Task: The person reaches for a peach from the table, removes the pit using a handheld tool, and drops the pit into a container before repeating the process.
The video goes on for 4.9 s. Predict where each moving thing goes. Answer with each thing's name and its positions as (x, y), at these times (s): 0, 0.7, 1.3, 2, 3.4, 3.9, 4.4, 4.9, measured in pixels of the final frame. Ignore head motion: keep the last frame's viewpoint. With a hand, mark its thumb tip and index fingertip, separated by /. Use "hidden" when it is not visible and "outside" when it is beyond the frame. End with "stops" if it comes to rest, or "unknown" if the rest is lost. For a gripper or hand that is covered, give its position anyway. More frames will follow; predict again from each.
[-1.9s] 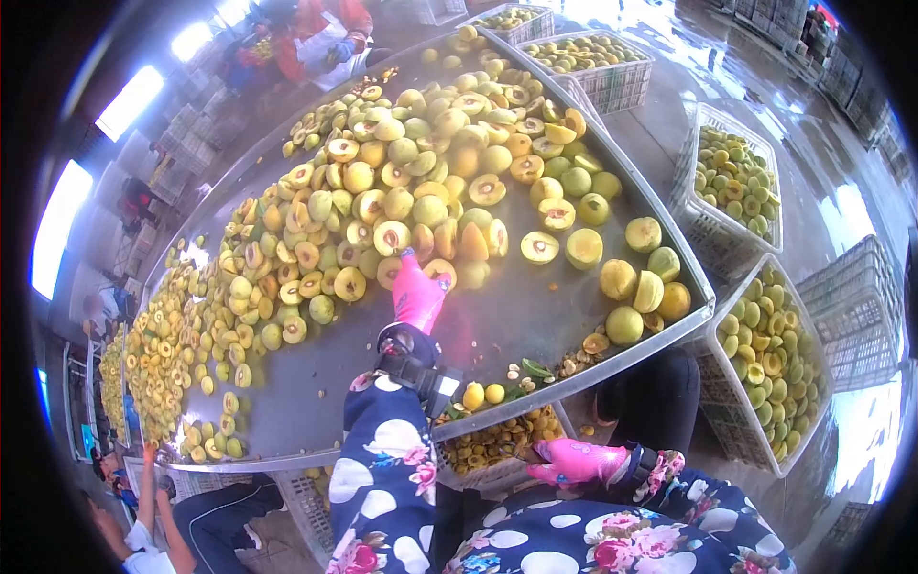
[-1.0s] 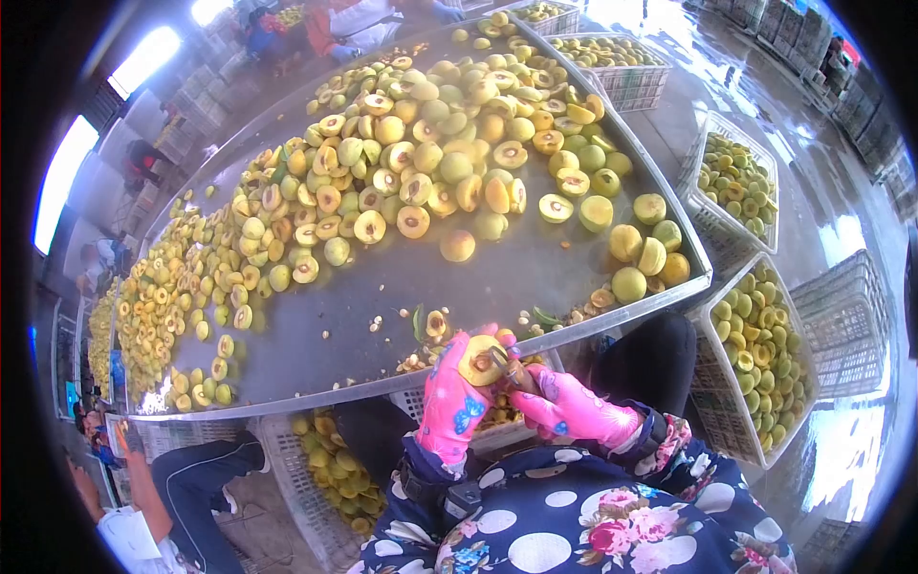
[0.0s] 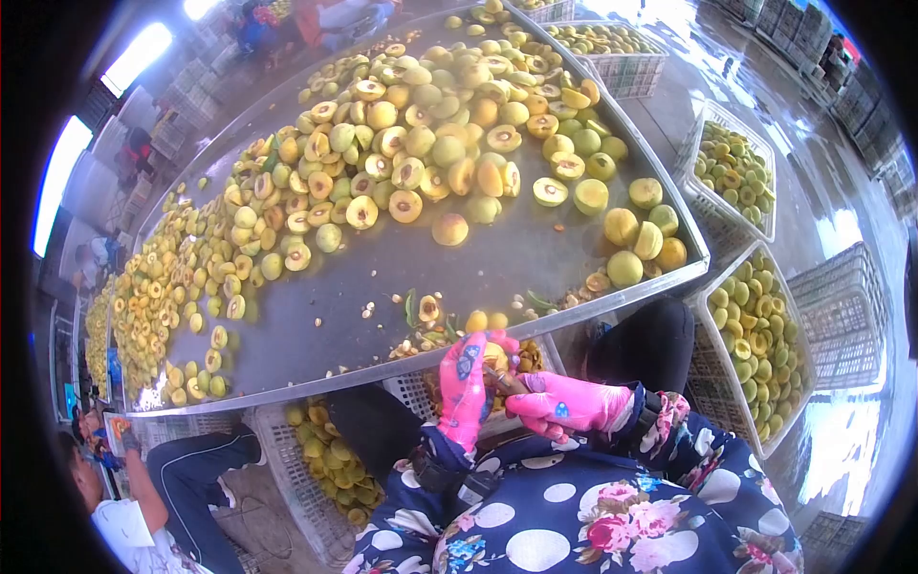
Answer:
wooden-handled pitting tool: (505, 383) (508, 406) (536, 359) (501, 363) (503, 404) (524, 385) (496, 351) (492, 371)
blushed yellow peach half: (449, 230) (449, 230) (443, 266) (478, 352) hidden hidden hidden hidden
yellow peach half: (404, 207) (404, 207) (404, 207) (404, 207) (404, 207) (428, 217) (448, 332) (461, 361)
left hand: (478, 336)/(499, 334) (336, 358)/(322, 346) (424, 233)/(454, 231) (484, 343)/(484, 319) (336, 297)/(324, 286) (436, 208)/(424, 198) (418, 303)/(456, 295) (424, 335)/(461, 320)
right hand: (511, 405)/(519, 419) (515, 424)/(526, 413) (534, 379)/(537, 385) (507, 394)/(510, 378) (517, 424)/(531, 416) (527, 402)/(541, 405) (503, 380)/(504, 368) (494, 401)/(503, 397)

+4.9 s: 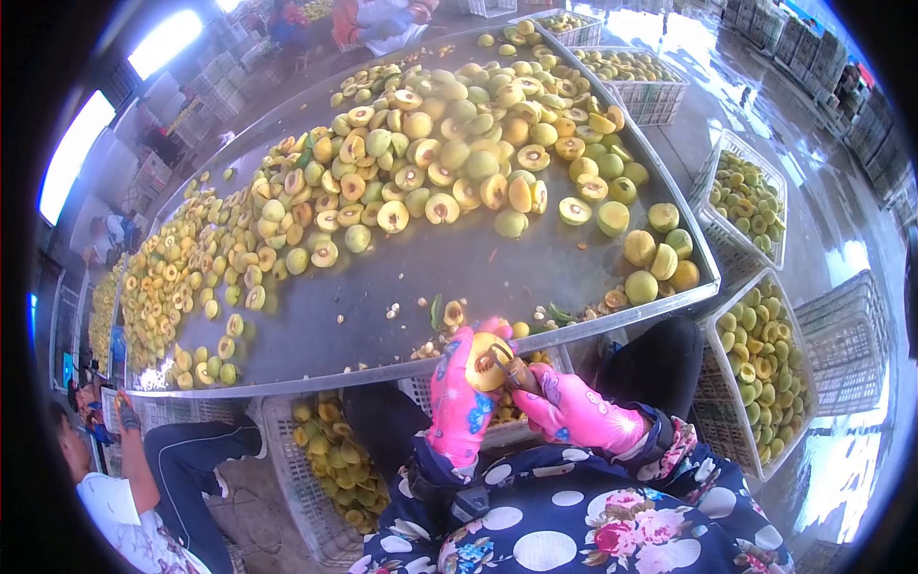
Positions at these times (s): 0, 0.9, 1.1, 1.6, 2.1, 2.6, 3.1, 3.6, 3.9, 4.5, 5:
wooden-handled pitting tool: (518, 372) (520, 400) (522, 401) (514, 395) (512, 384) (520, 400) (531, 414) (521, 362) (509, 354) (510, 377) (507, 386)
yellow peach half: (488, 362) (510, 380) (513, 378) (511, 374) (510, 362) hidden hidden hidden hidden hidden hidden
yellow peach half: (392, 217) (392, 217) (392, 217) (392, 217) (392, 217) (392, 217) (392, 217) (421, 257) (475, 336) (482, 364) (492, 373)
left hand: (457, 332)/(491, 322) (498, 351)/(519, 353) (496, 350)/(517, 352) (491, 349)/(516, 347) (481, 340)/(509, 332) (372, 371)/(368, 366) (370, 219)/(361, 213) (420, 258)/(418, 245) (462, 322)/(474, 308) (456, 339)/(483, 326) (475, 350)/(495, 340)
right hand: (519, 399)/(526, 397) (528, 422)/(534, 412) (528, 422)/(532, 437) (529, 413)/(534, 440) (529, 406)/(527, 426) (521, 422)/(532, 426) (542, 427)/(551, 423) (523, 382)/(523, 386) (513, 381)/(506, 378) (510, 406)/(512, 402) (513, 416)/(512, 404)

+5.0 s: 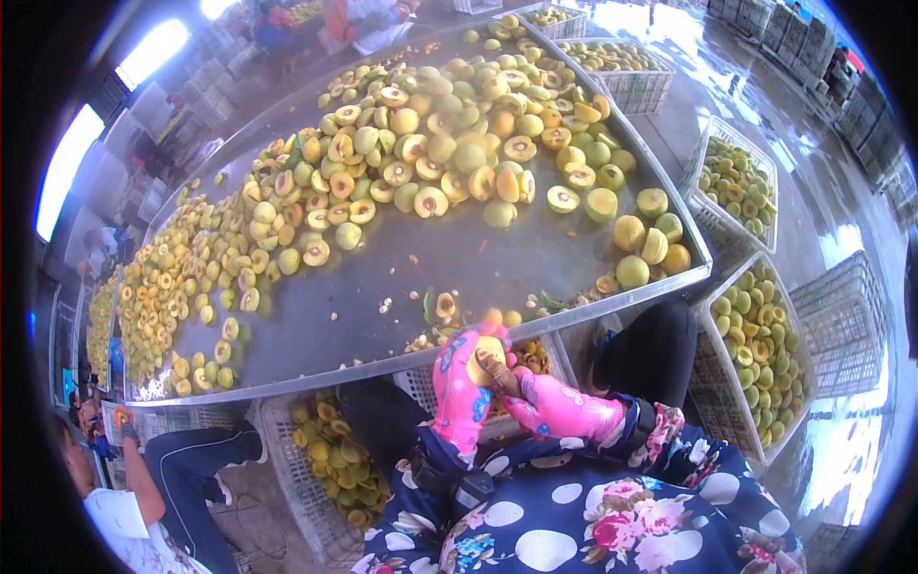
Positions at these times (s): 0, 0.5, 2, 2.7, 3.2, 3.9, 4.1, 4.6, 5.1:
wooden-handled pitting tool: (501, 373) (497, 376) (485, 387) (477, 386) (477, 387) (488, 394) (483, 395) (472, 393) (490, 393)
yellow peach half: (485, 360) (487, 358) (477, 369) (469, 366) (466, 366) (476, 375) (472, 375) (466, 369) (388, 388)
left hand: (467, 338)/(487, 328) (477, 335)/(480, 334) (470, 349)/(476, 346) (453, 347)/(461, 340) (455, 347)/(463, 342) (472, 358)/(476, 355) (464, 356)/(471, 353) (444, 349)/(458, 345) (362, 370)/(383, 359)
right hand: (508, 403)/(506, 392) (506, 400)/(510, 381) (492, 414)/(513, 425) (482, 413)/(502, 428) (485, 413)/(503, 426) (502, 411)/(501, 404) (494, 419)/(497, 424) (478, 413)/(504, 423) (497, 419)/(514, 428)

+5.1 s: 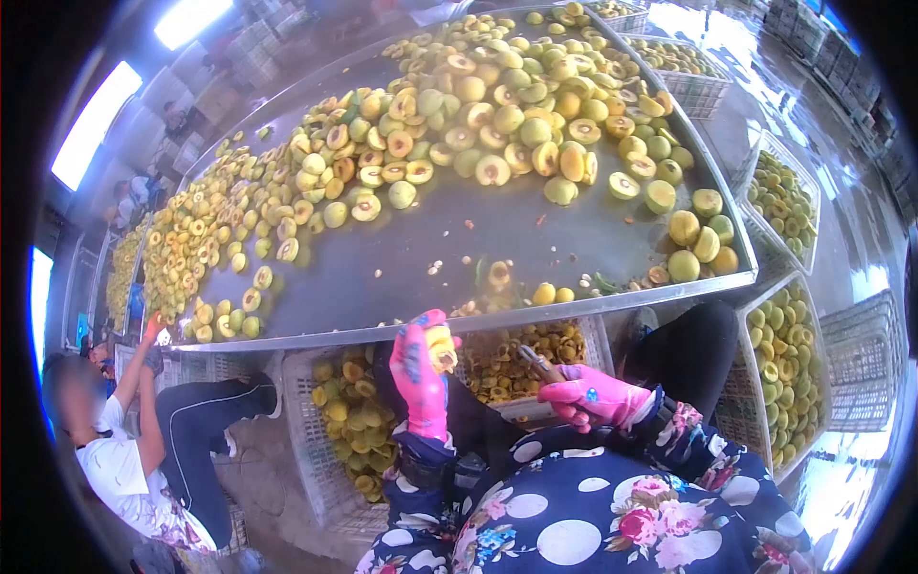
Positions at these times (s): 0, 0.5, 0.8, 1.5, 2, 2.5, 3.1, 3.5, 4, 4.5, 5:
wooden-handled pitting tool: (541, 366) (558, 355) (557, 354) (567, 281) (567, 320) (562, 338) (557, 358) (559, 361) (553, 361) (558, 383) (565, 364)
yellow peach half: (440, 347) (350, 373) hidden hidden hidden hidden hidden hidden hidden hidden hidden
yellow-green peach half: (366, 208) (366, 208) (366, 208) (497, 279) (525, 311) (530, 327) (546, 335) (551, 337) (554, 341) hidden hidden
green-skinned peach half: (402, 194) (402, 194) (402, 194) (402, 194) (402, 194) (402, 194) (402, 194) (402, 194) (402, 194) (402, 194) (424, 198)
left hand: (412, 327)/(435, 318) (344, 355)/(349, 357) (337, 235)/(329, 238) (502, 282)/(499, 263) (502, 284)/(529, 273) (507, 295)/(532, 283) (534, 307)/(551, 304) (543, 311)/(554, 308) (533, 313)/(559, 308) (359, 294)/(350, 294) (421, 181)/(426, 182)
right hand: (544, 394)/(559, 406) (561, 380)/(573, 392) (558, 371)/(569, 383) (555, 296)/(553, 300) (568, 345)/(560, 342) (559, 364)/(553, 364) (560, 383)/(553, 368) (562, 384)/(566, 402) (569, 383)/(571, 409) (561, 401)/(577, 404) (567, 379)/(576, 386)

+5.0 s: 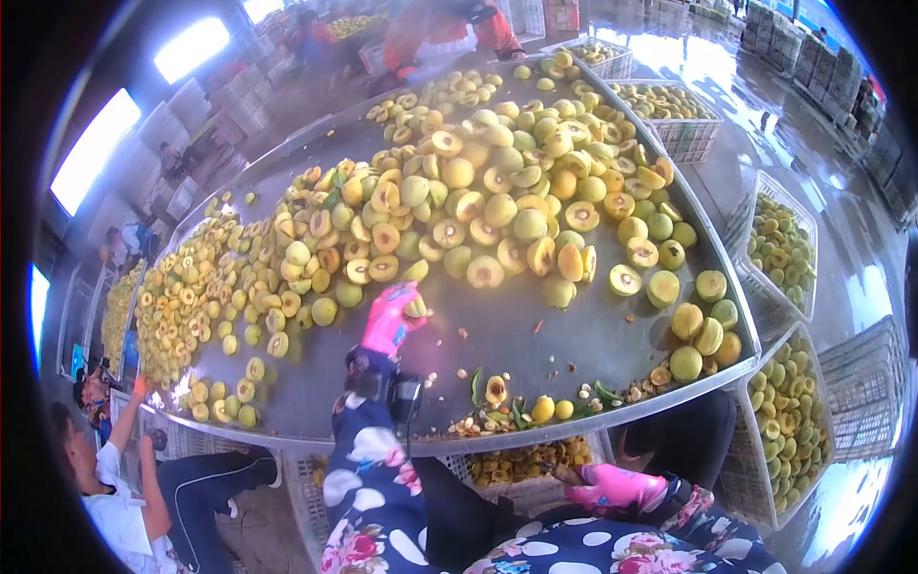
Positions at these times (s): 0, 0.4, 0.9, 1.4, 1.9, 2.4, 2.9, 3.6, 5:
wooden-handled pitting tool: (565, 475) (543, 469) (551, 474) (543, 473) (531, 470) (515, 456) (510, 461) (565, 460) (563, 493)
green-skinned peach half: (415, 304) (475, 419) (522, 467) (533, 469) (520, 457) (511, 452) (506, 457) (536, 461) (541, 486)
small yellow peach half: (415, 273) (432, 297) stops
left hand: (410, 289)/(415, 286) (445, 394)/(482, 386) (494, 445)/(525, 427) (520, 446)/(535, 440) (508, 434)/(518, 431) (497, 428)/(507, 427) (489, 437)/(501, 433) (503, 454)/(527, 421) (524, 471)/(542, 448)
right hand: (567, 491)/(577, 493) (541, 495)/(544, 489) (551, 506)/(557, 496) (550, 500)/(551, 482) (541, 487)/(546, 478) (526, 474)/(521, 472) (517, 485)/(514, 459) (545, 491)/(546, 455) (567, 519)/(565, 507)

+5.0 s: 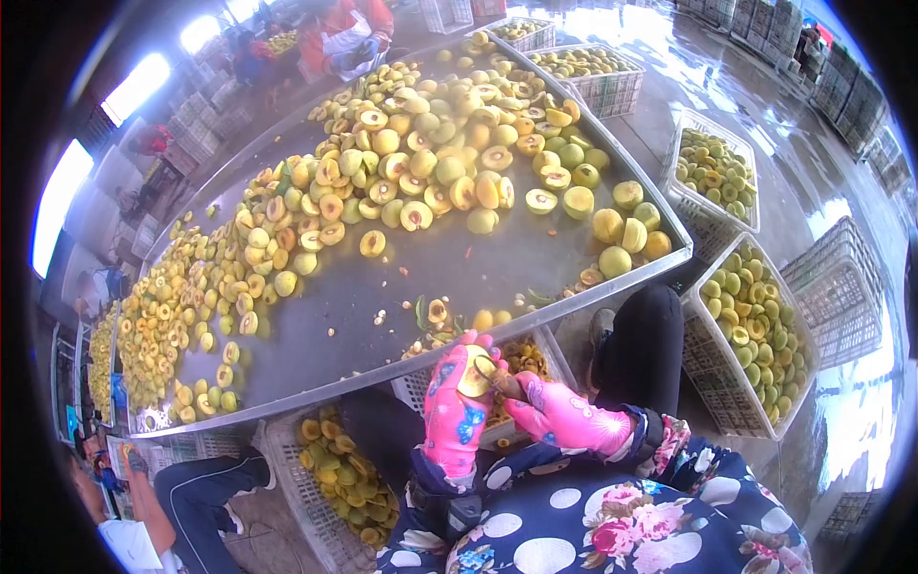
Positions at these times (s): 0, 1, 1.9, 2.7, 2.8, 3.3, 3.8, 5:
wooden-handled pitting tool: (502, 380) (495, 386) (485, 393) (497, 388) (494, 387) (492, 363) (517, 391) (504, 330)
green-skinned peach half: (476, 372) (478, 375) (478, 379) (494, 386) (491, 382) (464, 389) hidden hidden
small yellow peach half: (372, 244) (372, 244) (372, 244) (372, 244) (372, 244) (372, 244) (372, 244) (478, 335)
left hand: (455, 355)/(471, 334) (467, 358)/(474, 344) (473, 360)/(473, 359) (498, 370)/(503, 376) (494, 364)/(500, 366) (450, 371)/(455, 364) (289, 410)/(281, 411) (495, 340)/(493, 304)
right hand: (512, 407)/(510, 398) (503, 408)/(510, 397) (490, 412)/(493, 410) (503, 407)/(521, 410) (502, 405)/(518, 409) (497, 383)/(515, 396) (520, 406)/(532, 408) (499, 350)/(505, 335)

